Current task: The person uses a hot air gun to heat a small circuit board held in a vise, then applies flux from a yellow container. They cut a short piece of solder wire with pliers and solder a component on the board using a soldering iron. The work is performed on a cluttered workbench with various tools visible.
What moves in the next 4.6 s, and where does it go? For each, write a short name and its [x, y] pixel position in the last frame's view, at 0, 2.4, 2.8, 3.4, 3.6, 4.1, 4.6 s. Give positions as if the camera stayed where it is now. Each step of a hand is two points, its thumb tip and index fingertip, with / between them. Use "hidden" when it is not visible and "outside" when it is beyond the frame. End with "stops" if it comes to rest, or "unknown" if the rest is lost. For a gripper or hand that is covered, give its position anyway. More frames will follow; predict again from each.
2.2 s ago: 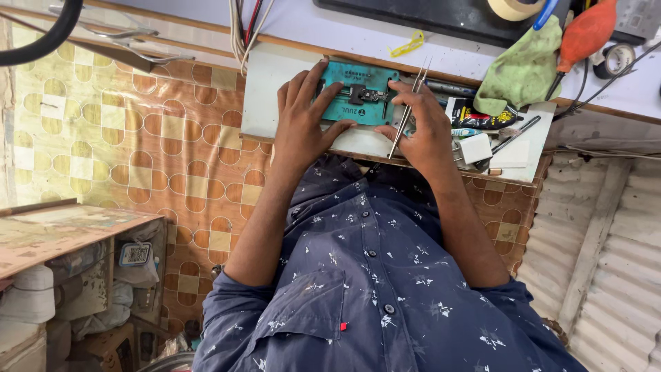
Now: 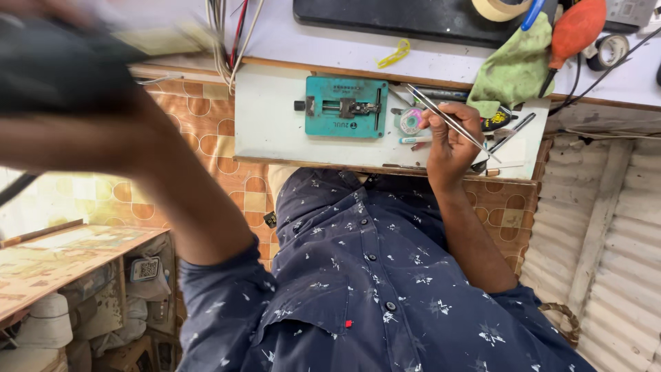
grey hot air gun with hose: hidden hidden hidden [103, 33] [146, 74] [258, 124] [295, 110]
metal tweezers: [452, 123] [451, 138] [451, 138] [453, 136] [452, 134] [438, 132] [454, 118]
right hand: [433, 117]/[442, 109] [435, 128]/[433, 123] [436, 128]/[432, 124] [437, 127]/[439, 109] [436, 126]/[437, 110] [438, 131]/[441, 117] [430, 113]/[433, 110]

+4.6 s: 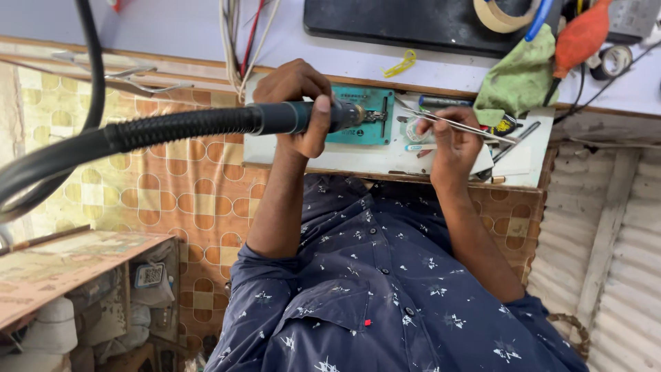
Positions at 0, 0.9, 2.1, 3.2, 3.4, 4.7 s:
grey hot air gun with hose: [305, 117] [315, 126] [324, 144] [319, 134] stops
metal tweezers: [460, 126] [434, 124] stops
left hand: [330, 96]/[317, 103] [335, 105]/[323, 115] [345, 118]/[332, 126] [339, 111]/[324, 120] stops
right hand: [435, 121]/[438, 118] [404, 125]/[418, 117] [404, 125]/[417, 118] [403, 124]/[417, 117] [405, 124]/[420, 116] [402, 124]/[415, 117]

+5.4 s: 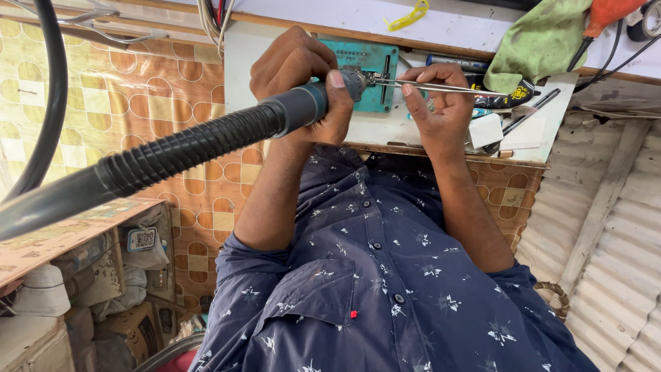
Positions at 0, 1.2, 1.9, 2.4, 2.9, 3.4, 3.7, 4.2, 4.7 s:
grey hot air gun with hose: [315, 100] [305, 97] [323, 94] [325, 94] [320, 92] [318, 92] [321, 92] [324, 91] [333, 92]
left hand: [339, 72]/[324, 81] [329, 69]/[314, 78] [348, 66]/[333, 75] [350, 65]/[335, 76] [344, 66]/[329, 75] [340, 65]/[325, 74] [347, 64]/[329, 75] [344, 65]/[329, 74] [356, 64]/[338, 76]

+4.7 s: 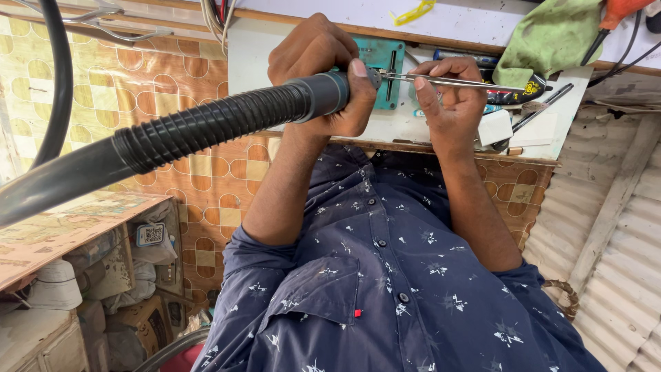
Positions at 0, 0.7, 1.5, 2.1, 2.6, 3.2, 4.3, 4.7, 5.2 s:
grey hot air gun with hose: [337, 90] [336, 91] [336, 92] [325, 90] [333, 89] [324, 93] [327, 95] [330, 95] [325, 100]
metal tweezers: [453, 82] [453, 82] [453, 82] [454, 80] [454, 80] [463, 95] [458, 87] [460, 88] [469, 97]
left hand: [360, 61]/[342, 73] [359, 65]/[341, 74] [358, 64]/[340, 75] [348, 61]/[330, 75] [354, 61]/[337, 72] [346, 65]/[328, 77] [349, 67]/[333, 76] [353, 63]/[335, 76] [350, 70]/[334, 80]
right hand: [418, 81]/[436, 73] [417, 82]/[435, 74] [419, 81]/[436, 73] [424, 80]/[440, 71] [422, 81]/[440, 70] [416, 92]/[434, 82] [415, 87]/[433, 77] [420, 89]/[439, 79] [427, 95]/[447, 86]

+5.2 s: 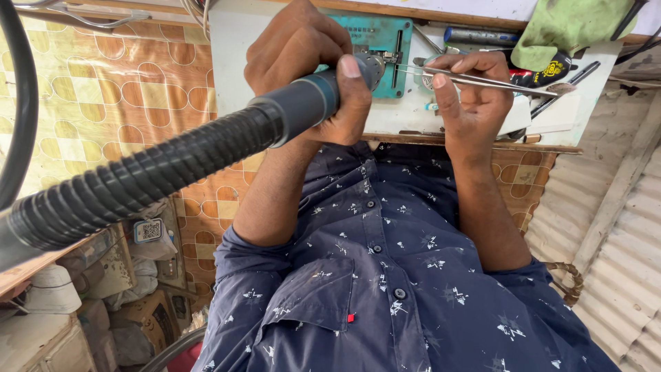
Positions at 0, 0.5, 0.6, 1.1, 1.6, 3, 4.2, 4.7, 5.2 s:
grey hot air gun with hose: [324, 93] [303, 91] [307, 92] [332, 88] [299, 90] [289, 113] [300, 113] [291, 113] [303, 112]
metal tweezers: [483, 81] [482, 78] [482, 79] [476, 79] [469, 78] stops
left hand: [353, 57]/[334, 69] [330, 54]/[312, 66] [334, 54]/[316, 65] [361, 51]/[340, 66] [327, 49]/[310, 67] [317, 91]/[306, 85] [327, 91]/[315, 85] [316, 89]/[306, 84] [333, 87]/[319, 85]
right hand: [437, 79]/[459, 69] [433, 77]/[455, 66] [433, 77]/[455, 66] [426, 79]/[446, 67] [415, 79]/[432, 66] stops

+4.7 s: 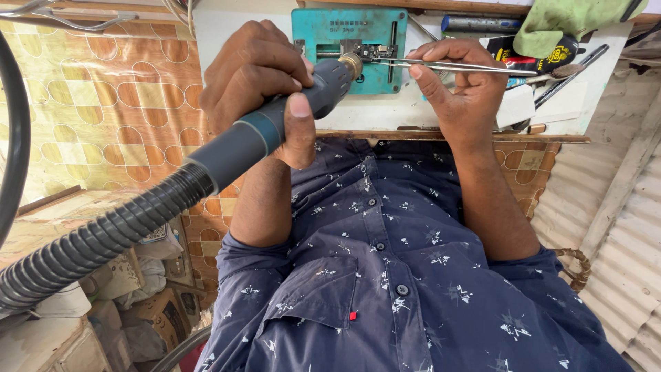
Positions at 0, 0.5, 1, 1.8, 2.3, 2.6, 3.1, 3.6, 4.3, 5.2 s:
grey hot air gun with hose: [281, 117] [293, 115] [292, 116] [287, 113] [300, 115] [286, 113] [286, 113] [284, 115] [295, 115] [282, 114]
left hand: [306, 92]/[295, 85] [324, 88]/[309, 86] [322, 88]/[308, 86] [314, 85]/[303, 82] [329, 87]/[314, 85] [312, 85]/[301, 82] [312, 85]/[301, 82] [311, 89]/[301, 86] [323, 88]/[309, 85] [308, 85]/[298, 85]

